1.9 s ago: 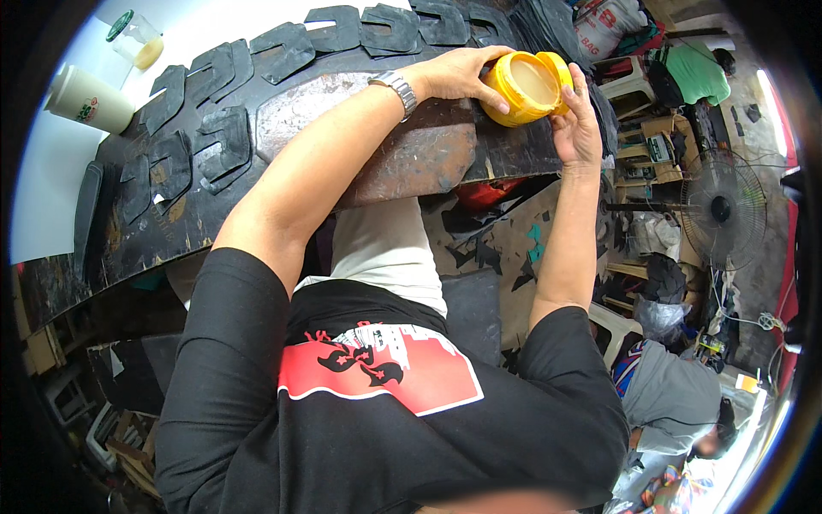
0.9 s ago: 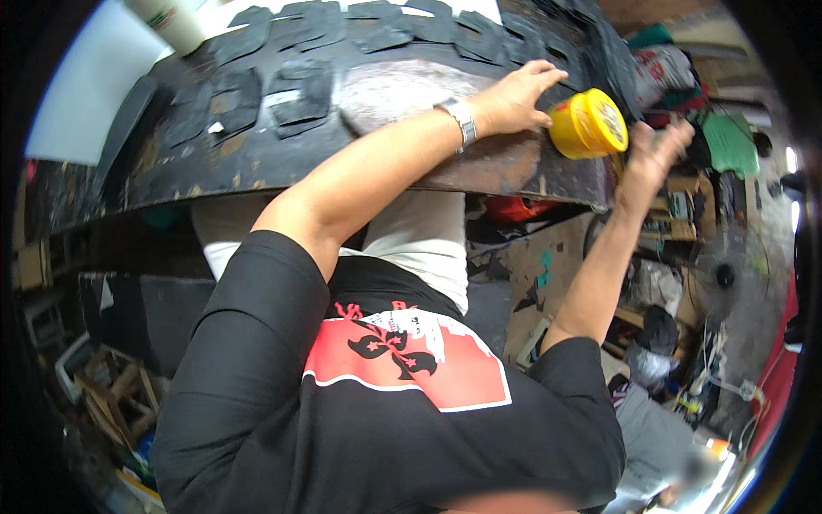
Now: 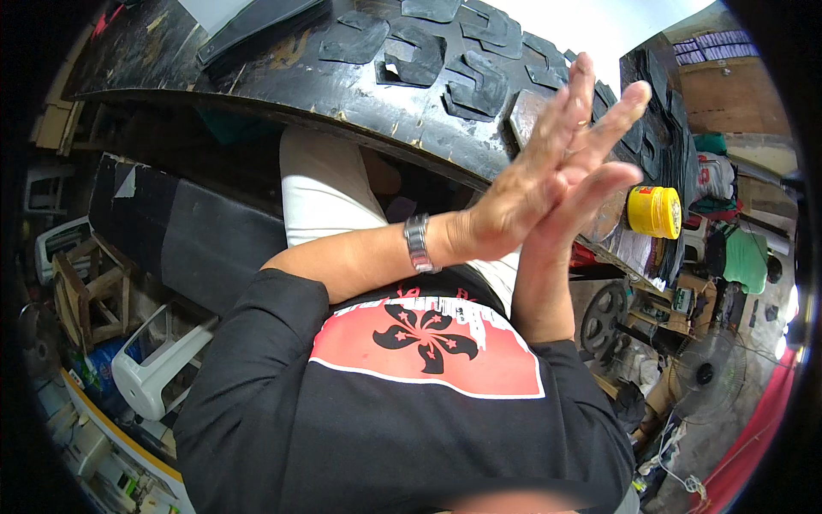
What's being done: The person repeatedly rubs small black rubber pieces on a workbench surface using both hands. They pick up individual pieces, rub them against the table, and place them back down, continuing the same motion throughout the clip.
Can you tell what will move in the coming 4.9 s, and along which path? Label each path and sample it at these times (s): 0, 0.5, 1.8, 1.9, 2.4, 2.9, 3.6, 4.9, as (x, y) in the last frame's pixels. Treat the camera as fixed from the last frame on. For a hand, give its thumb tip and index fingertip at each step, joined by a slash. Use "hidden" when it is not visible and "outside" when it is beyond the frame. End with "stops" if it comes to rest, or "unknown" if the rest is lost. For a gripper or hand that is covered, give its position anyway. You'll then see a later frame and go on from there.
left hand: (565, 196)/(585, 98) (360, 53)/(373, 15) (408, 160)/(416, 163) (390, 166)/(399, 174) (412, 187)/(406, 192) (405, 168)/(400, 159) (414, 199)/(420, 190) (385, 163)/(386, 164)
right hand: (629, 209)/(628, 96) (377, 250)/(396, 78) (411, 154)/(386, 164) (392, 161)/(380, 169) (417, 160)/(410, 162) (428, 160)/(411, 163) (393, 181)/(393, 167) (409, 184)/(406, 177)

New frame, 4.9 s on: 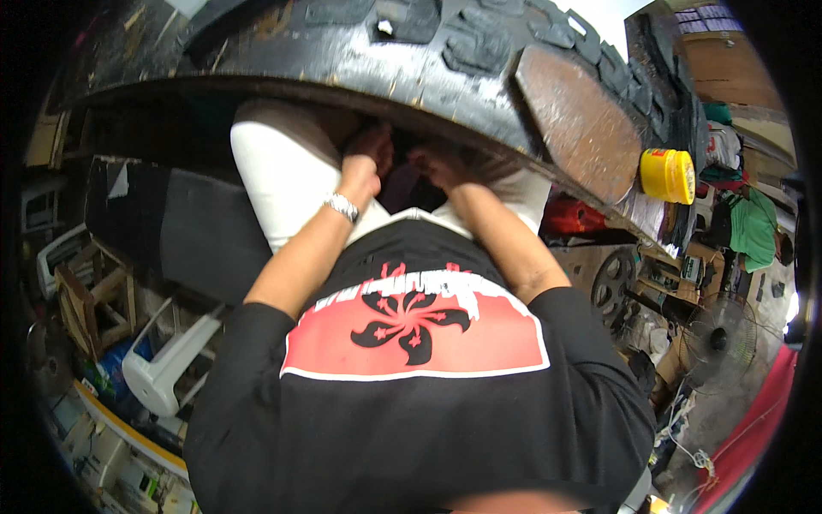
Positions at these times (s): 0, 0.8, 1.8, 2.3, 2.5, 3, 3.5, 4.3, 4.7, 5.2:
small stack of black U-shaped rubber pieces: (480, 42) (480, 42) (480, 42) (480, 42) (480, 42) (480, 42) (472, 46) (450, 51) (463, 43) (567, 111)
left hand: (384, 130)/(385, 131) (396, 130)/(404, 128) (412, 136)/(421, 147) (432, 155)/(428, 162) (435, 148)/(426, 156) (427, 168)/(429, 154) (432, 164)/(434, 153) (436, 110)/(438, 76) (430, 96)/(430, 84) (534, 95)/(546, 84)
right hand: (411, 151)/(407, 144) (426, 193)/(411, 147) (503, 120)/(507, 87) (531, 110)/(533, 80) (543, 78)/(546, 52) (500, 47)/(491, 6) (495, 45)/outside (469, 55)/outside (479, 53)/outside (582, 123)/(606, 73)

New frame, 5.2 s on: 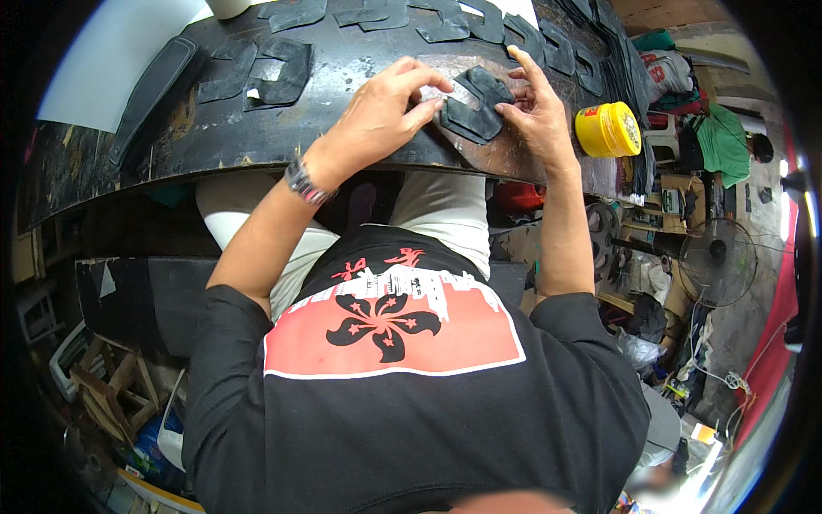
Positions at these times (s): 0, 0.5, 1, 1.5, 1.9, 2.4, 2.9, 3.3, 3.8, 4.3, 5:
small stack of black U-shaped rubber pieces: (477, 105) (483, 108) (488, 108) (483, 109) (485, 104) (587, 55) (594, 70) (593, 72) stops
left hand: (435, 105)/(444, 89) (453, 83)/(464, 80) (462, 84)/(468, 68) (461, 88)/(463, 75) (462, 88)/(466, 76) (422, 49)/(418, 42) (421, 58)/(418, 51) (419, 56)/(417, 50) (416, 44)/(416, 36) (398, 26)/(412, 8) (392, 19)/(409, 17)
right hand: (500, 108)/(510, 50) (498, 107)/(535, 53) (516, 102)/(550, 67) (510, 97)/(540, 63) (494, 103)/(523, 53) (603, 60)/(607, 27) (607, 59)/(590, 32) (599, 61)/(592, 34) (595, 65)/(599, 39) (596, 56)/(606, 30) (560, 39)/(552, 5)

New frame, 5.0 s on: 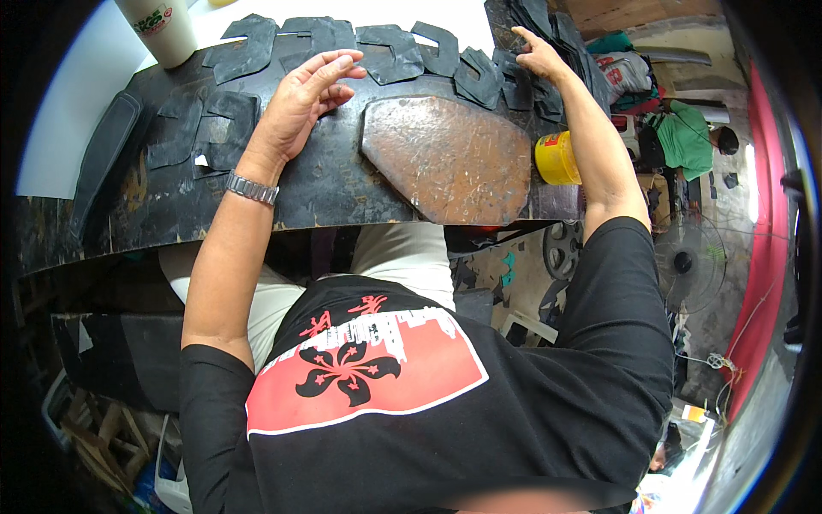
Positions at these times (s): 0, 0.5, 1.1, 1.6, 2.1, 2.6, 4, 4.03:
left hand: (341, 63)/(359, 57) (314, 46)/(352, 42) (375, 241)/(361, 117) (322, 261)/(301, 186) (205, 174)/(197, 152) (213, 193)/(213, 190) (291, 258)/(284, 252) (291, 261)/(286, 249)
right hand: (518, 59)/(510, 23) (550, 79)/(547, 48) (399, 159)/(421, 59) (416, 120)/(274, 117) (318, 117)/(288, 77) (310, 146)/(289, 110) (320, 159)/(314, 114) (319, 158)/(313, 113)

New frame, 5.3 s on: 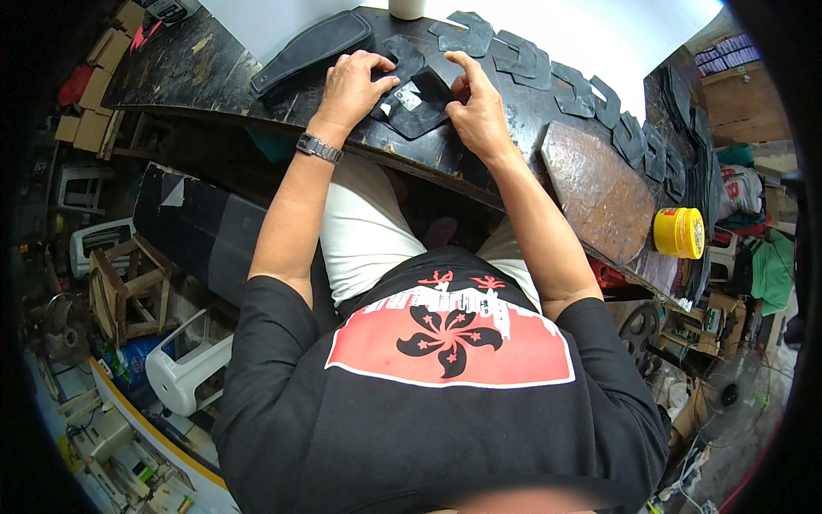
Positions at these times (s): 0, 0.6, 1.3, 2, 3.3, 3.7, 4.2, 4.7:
black U-shaped rubber piece with white tag: (425, 104) (496, 149) (491, 139) (539, 157) (605, 173) (591, 169) (589, 171) (595, 165)
black U-shaped rubber piece: (401, 62) (440, 91) (472, 112) (526, 120) (580, 168) (571, 171) hidden hidden
left hand: (394, 79)/(386, 66) (444, 105)/(418, 76) (481, 145)/(475, 131) (522, 157)/(521, 132) (568, 143)/(575, 136) (565, 153)/(575, 134) (555, 166)/(562, 161) (559, 165)/(567, 158)
right hand: (455, 106)/(451, 57) (530, 132)/(519, 69) (513, 122)/(520, 77) (557, 146)/(580, 105) (624, 174)/(645, 144) (607, 169)/(624, 141) (607, 174)/(624, 146) (631, 161)/(642, 147)

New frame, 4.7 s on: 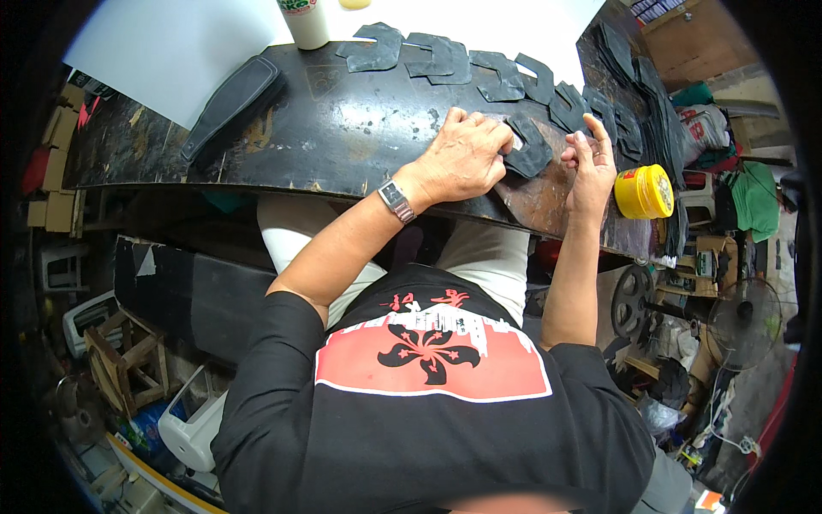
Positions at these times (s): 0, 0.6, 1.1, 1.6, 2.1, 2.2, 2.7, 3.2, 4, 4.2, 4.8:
black U-shaped rubber piece with white tag: (529, 149) (519, 159) (503, 162) (499, 159) (496, 156) (495, 156) hidden hidden hidden hidden hidden
black U-shaped rubber piece: (375, 50) (375, 50) (380, 52) (351, 83) (361, 100) (403, 93) (524, 149) (529, 151) (527, 146) (527, 146) hidden
black U-shaped rubber piece: (370, 32) (370, 32) (372, 35) (341, 98) (346, 137) (343, 128) (342, 147) (387, 167) (414, 172) (491, 185) (525, 148)
left hand: (495, 158)/(502, 148) (495, 156)/(511, 139) (474, 152)/(490, 132) (328, 108)/(313, 86) (320, 126)/(324, 126) (314, 131)/(319, 129) (300, 140)/(314, 135) (351, 152)/(363, 151) (378, 165)/(390, 164) (457, 177)/(466, 178) (504, 147)/(504, 132)
right hand: (574, 132)/(584, 115) (435, 40)/(432, 12) (396, 31)/(386, 5) (361, 48)/(335, 22) (389, 78)/(373, 27) (433, 75)/(429, 22) (546, 133)/(548, 96) (555, 135)/(562, 100) (551, 128)/(572, 98) (551, 137)/(533, 112) (546, 140)/(563, 104)

